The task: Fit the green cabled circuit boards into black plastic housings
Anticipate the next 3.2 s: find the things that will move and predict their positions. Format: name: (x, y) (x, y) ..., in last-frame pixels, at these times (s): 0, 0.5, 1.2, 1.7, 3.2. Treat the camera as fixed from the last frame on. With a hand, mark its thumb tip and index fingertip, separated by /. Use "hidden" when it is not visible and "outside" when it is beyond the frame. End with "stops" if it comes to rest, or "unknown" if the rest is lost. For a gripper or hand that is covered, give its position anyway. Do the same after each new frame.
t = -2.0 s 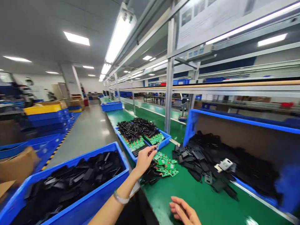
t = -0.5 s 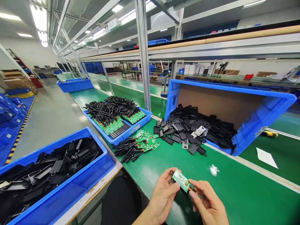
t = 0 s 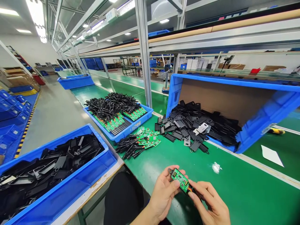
green cabled circuit board: (180, 180) (176, 181) (177, 183) (178, 180) (184, 187)
black plastic housing base: (180, 182) (176, 181) (177, 183) (178, 181) (184, 188)
left hand: (180, 181)/(178, 168) (178, 175)/(177, 172) (178, 176)/(177, 172) (184, 177)/(182, 174) (190, 187)/(190, 182)
right hand: (191, 194)/(188, 183) (185, 195)/(183, 183) (182, 194)/(185, 210) (182, 191)/(189, 204) (201, 178)/(200, 185)

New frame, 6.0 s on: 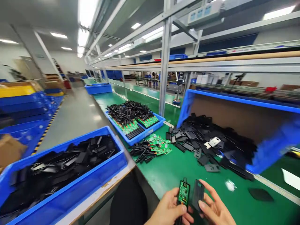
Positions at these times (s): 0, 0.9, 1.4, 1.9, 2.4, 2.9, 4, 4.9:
black plastic housing base: (184, 194) (192, 210) hidden hidden hidden hidden hidden hidden
black plastic housing cover: hidden (192, 208) (240, 224) outside stops
green cabled circuit board: hidden hidden (159, 146) (203, 166) (208, 184) (183, 187) (178, 190) (180, 195)
black plastic housing base: hidden (182, 147) (182, 147) (182, 147) (186, 157) (184, 187) (178, 189) (182, 195)
left hand: (192, 211)/(192, 196) outside/(201, 202) (157, 153)/(161, 148) (181, 159)/(183, 158) (182, 161)/(184, 161) (182, 190)/(181, 174) (180, 183)/(178, 177) (187, 197)/(189, 201)

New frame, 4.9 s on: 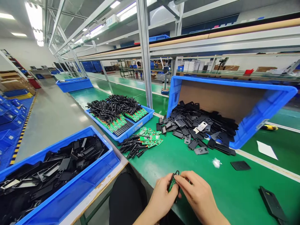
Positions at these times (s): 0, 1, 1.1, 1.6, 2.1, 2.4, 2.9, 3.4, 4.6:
green cabled circuit board: (172, 183) (178, 174) (178, 173) (182, 179) hidden hidden hidden hidden hidden
black plastic housing base: (172, 184) (179, 174) (179, 174) (183, 179) (181, 185) (181, 185) hidden hidden hidden
black plastic housing cover: (240, 166) (237, 164) (237, 164) (196, 176) (182, 184) (182, 184) (209, 172) (257, 184) (257, 184)
green cabled circuit board: hidden hidden hidden hidden hidden hidden hidden (145, 134) (186, 168)
left hand: (179, 183)/(181, 186) (184, 177)/(183, 175) (186, 183)/(183, 174) (194, 197)/(188, 181) (194, 204)/(191, 189) (188, 197)/(190, 187) (185, 186)/(186, 164) (148, 135)/(151, 135) (182, 180)/(178, 162)
right hand: (182, 182)/(175, 179) (229, 159)/(229, 163) (235, 159)/(241, 163) (202, 169)/(199, 167) (187, 177)/(188, 173) (186, 174)/(182, 179) (207, 177)/(209, 167) (213, 179)/(210, 170) (197, 180)/(189, 169)

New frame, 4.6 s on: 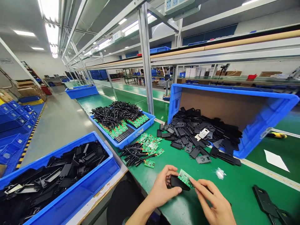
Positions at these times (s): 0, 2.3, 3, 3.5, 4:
green cabled circuit board: (186, 178) hidden hidden (180, 180) (182, 195)
black plastic housing base: (179, 183) hidden (177, 185) (180, 181) (183, 195)

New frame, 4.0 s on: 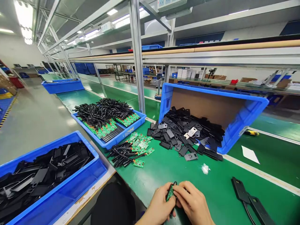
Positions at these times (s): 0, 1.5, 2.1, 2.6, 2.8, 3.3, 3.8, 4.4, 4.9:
green cabled circuit board: (170, 193) (168, 183) (166, 188) (168, 190) (170, 191) hidden hidden hidden hidden
black plastic housing base: (171, 193) (168, 184) (166, 188) (168, 192) (169, 192) (172, 199) (174, 202) hidden hidden
black plastic housing cover: (191, 156) (191, 156) (191, 158) (184, 185) (180, 196) (173, 198) (174, 201) (213, 176) (232, 186)
green cabled circuit board: (139, 163) (139, 163) (139, 163) (139, 163) (139, 163) (139, 163) (139, 163) (139, 163) (169, 155)
left hand: (177, 196)/(179, 193) (175, 184)/(173, 181) (173, 204)/(169, 185) (174, 209)/(172, 189) (175, 211)/(175, 194) (179, 224)/(180, 204) (184, 216)/(181, 207) (130, 162)/(137, 156) (158, 164)/(161, 162)
right hand: (178, 192)/(173, 189) (196, 171)/(195, 176) (190, 154)/(194, 159) (184, 191)/(185, 190) (181, 197)/(183, 195) (176, 197)/(180, 190) (178, 185)/(179, 199) (214, 180)/(215, 179) (190, 181)/(185, 172)

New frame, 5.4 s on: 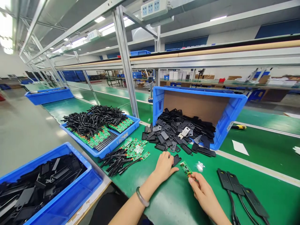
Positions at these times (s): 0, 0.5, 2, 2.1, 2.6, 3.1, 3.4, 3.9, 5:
green cabled circuit board: (166, 169) (169, 183) (164, 188) (164, 188) (163, 188) (166, 194) (168, 198) (169, 198) (171, 199)
black plastic housing base: (176, 161) (165, 183) (164, 189) (163, 189) (163, 188) (165, 195) (168, 199) (169, 199) (170, 200)
left hand: (177, 169)/(175, 164) (169, 192)/(166, 177) (164, 182)/(162, 179) (164, 182)/(162, 179) (163, 182)/(162, 180) (171, 190)/(170, 183) (172, 202)/(177, 200) (171, 202)/(177, 201) (172, 205)/(179, 204)

